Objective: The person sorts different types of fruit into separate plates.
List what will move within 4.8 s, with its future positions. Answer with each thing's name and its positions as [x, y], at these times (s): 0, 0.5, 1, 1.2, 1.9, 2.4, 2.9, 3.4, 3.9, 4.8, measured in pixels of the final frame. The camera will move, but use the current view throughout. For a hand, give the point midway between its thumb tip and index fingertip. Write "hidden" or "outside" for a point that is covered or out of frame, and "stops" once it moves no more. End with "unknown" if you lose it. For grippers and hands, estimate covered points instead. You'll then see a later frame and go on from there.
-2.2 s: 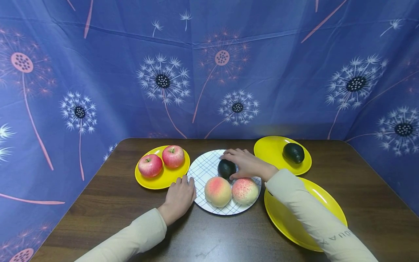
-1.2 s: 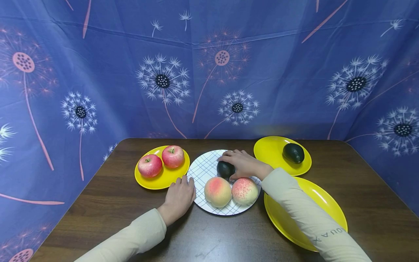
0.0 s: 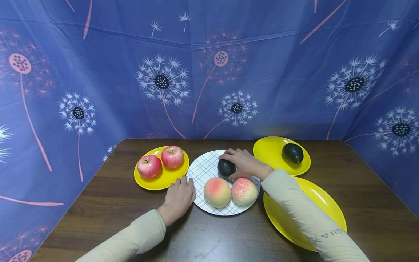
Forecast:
dark green avocado: [227, 167] [231, 165] [237, 162] [241, 160] [255, 156] [264, 155] [269, 154] stops
right hand: [228, 170] [232, 167] [239, 163] [242, 162] [258, 158] [266, 156] [272, 155] stops

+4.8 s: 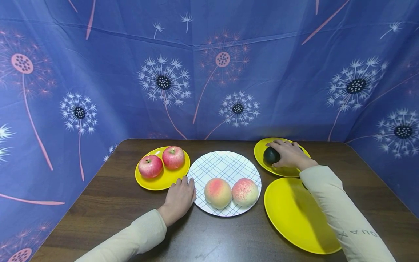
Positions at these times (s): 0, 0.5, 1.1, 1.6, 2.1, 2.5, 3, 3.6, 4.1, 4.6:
right hand: [275, 156] [272, 155] [267, 155] [262, 160] [255, 168] [250, 177] [247, 187] [246, 195] stops

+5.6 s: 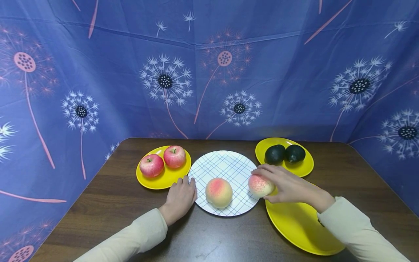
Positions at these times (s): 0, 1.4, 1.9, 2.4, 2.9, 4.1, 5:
red-speckled peach: [261, 185] [293, 187] [299, 190] [302, 190] [302, 190] hidden [304, 190]
right hand: [263, 189] [297, 192] [302, 194] [304, 195] [302, 194] [271, 183] [240, 187]

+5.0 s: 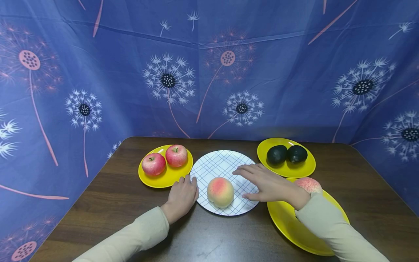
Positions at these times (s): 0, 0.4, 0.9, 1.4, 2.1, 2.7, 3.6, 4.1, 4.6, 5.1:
yellow peach with red blush: [221, 192] [221, 192] [221, 192] [220, 192] [220, 192] [220, 192] [234, 188] [248, 187] [262, 186] [272, 188]
right hand: [242, 187] [231, 190] [222, 196] [219, 198] [218, 199] [219, 198] [234, 194] [248, 191] [263, 191] [272, 194]

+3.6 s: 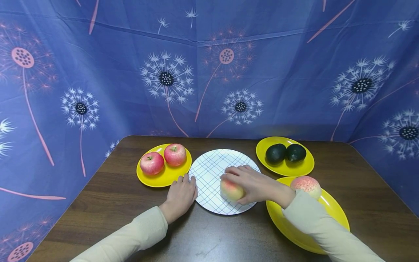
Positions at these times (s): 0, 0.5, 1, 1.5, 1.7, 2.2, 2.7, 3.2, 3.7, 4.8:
yellow peach with red blush: [233, 188] [247, 186] [262, 186] [271, 187] [275, 188] [280, 193] [283, 197] [286, 203] [290, 206] [292, 208]
right hand: [233, 194] [247, 191] [263, 190] [271, 193] [275, 195] [282, 198] [284, 202] [289, 208] [294, 211] [292, 216]

